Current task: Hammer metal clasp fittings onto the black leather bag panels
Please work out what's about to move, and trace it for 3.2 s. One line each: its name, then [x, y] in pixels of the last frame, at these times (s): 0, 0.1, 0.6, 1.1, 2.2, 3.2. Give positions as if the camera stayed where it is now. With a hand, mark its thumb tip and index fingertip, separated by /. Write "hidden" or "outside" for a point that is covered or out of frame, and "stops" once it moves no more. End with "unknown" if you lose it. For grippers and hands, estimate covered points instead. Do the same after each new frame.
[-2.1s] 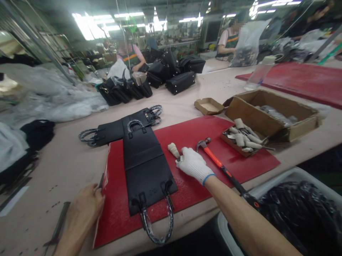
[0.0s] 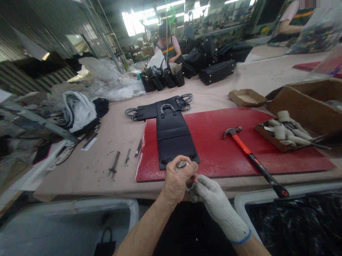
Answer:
tape-wrapped punch tool: [187, 175] [182, 173] [176, 169] [168, 164] [205, 185] [195, 192]
left hand: [194, 160]/[188, 164] [186, 157]/[189, 160] unknown

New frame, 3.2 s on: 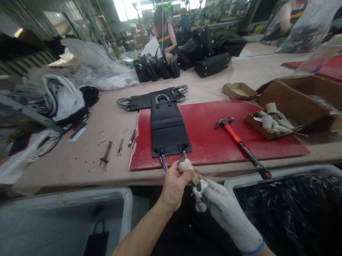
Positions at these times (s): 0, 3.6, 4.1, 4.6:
tape-wrapped punch tool: [191, 176] hidden [213, 132] [213, 132]
two-pronged metal tool: [106, 155] [123, 136] [196, 121] [197, 122]
left hand: [196, 166]/[190, 165] [129, 135]/[127, 134] [202, 120]/[204, 117] unknown

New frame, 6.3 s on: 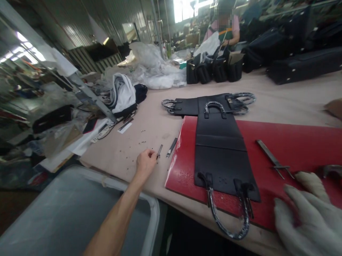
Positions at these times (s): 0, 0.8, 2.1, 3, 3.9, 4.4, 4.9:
thin metal hole punch: [159, 151] [158, 154] [214, 166] [222, 173] [221, 169] [220, 168] [225, 174]
orange and black claw hammer: [332, 172] [332, 172] [332, 172] outside outside outside outside
left hand: [155, 154]/[156, 155] [161, 154]/[157, 156] [221, 169]/[219, 169] [225, 177]/[227, 178] [225, 174]/[228, 179] [224, 173]/[226, 176] [226, 177]/[229, 180]

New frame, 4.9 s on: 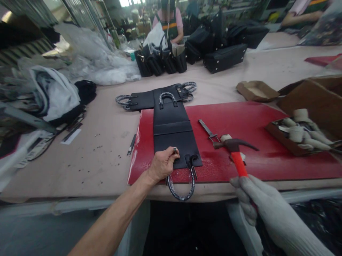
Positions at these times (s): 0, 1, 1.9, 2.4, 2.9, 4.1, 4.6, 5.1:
thin metal hole punch: [175, 151] [174, 146] [177, 153] [177, 150] [177, 152] [122, 140] [123, 143] [123, 143]
orange and black claw hammer: [244, 178] [231, 159] [216, 158] [230, 151] [272, 156] [279, 164] stops
left hand: [176, 153]/[179, 155] [175, 152]/[177, 155] [177, 154]/[179, 156] [177, 154]/[179, 157] [178, 156]/[180, 158] [123, 141]/[122, 143] unknown
right hand: [239, 172]/[236, 185] [219, 161]/[232, 176] [219, 161]/[227, 168] [219, 159]/[222, 164] [273, 159]/[274, 158] [203, 166]/[200, 153] [232, 154]/[236, 144] [238, 150]/[240, 148]

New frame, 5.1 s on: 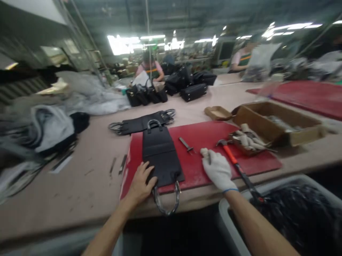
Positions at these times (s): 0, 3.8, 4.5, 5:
black leather bag panel with metal clasp: [140, 124] [155, 108] [160, 156] [165, 151]
left hand: [152, 178]/[152, 170] [152, 111]/[151, 114] [138, 179]/[146, 172] [161, 170]/[153, 159]
right hand: [206, 158]/[208, 156] [187, 169]/[185, 164] [196, 168]/[194, 159] [182, 186]/[182, 172]

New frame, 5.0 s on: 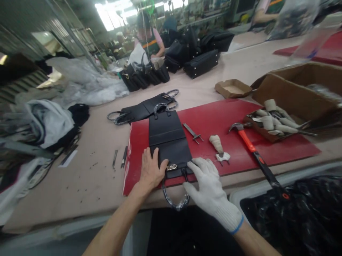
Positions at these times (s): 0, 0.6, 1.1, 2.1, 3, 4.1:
tape-wrapped punch tool: [219, 147] [217, 145] [215, 144] [141, 167] [144, 170] [144, 172]
left hand: [165, 160]/[157, 149] [166, 162]/[158, 152] [159, 162]/[157, 155] [142, 166]/[137, 161] [151, 171]/[149, 166] [151, 173]/[149, 166]
right hand: [188, 180]/[188, 164] [210, 154]/[213, 146] [202, 144]/[203, 146] [177, 176]/[178, 158] [176, 176]/[177, 158] [183, 183]/[184, 184]

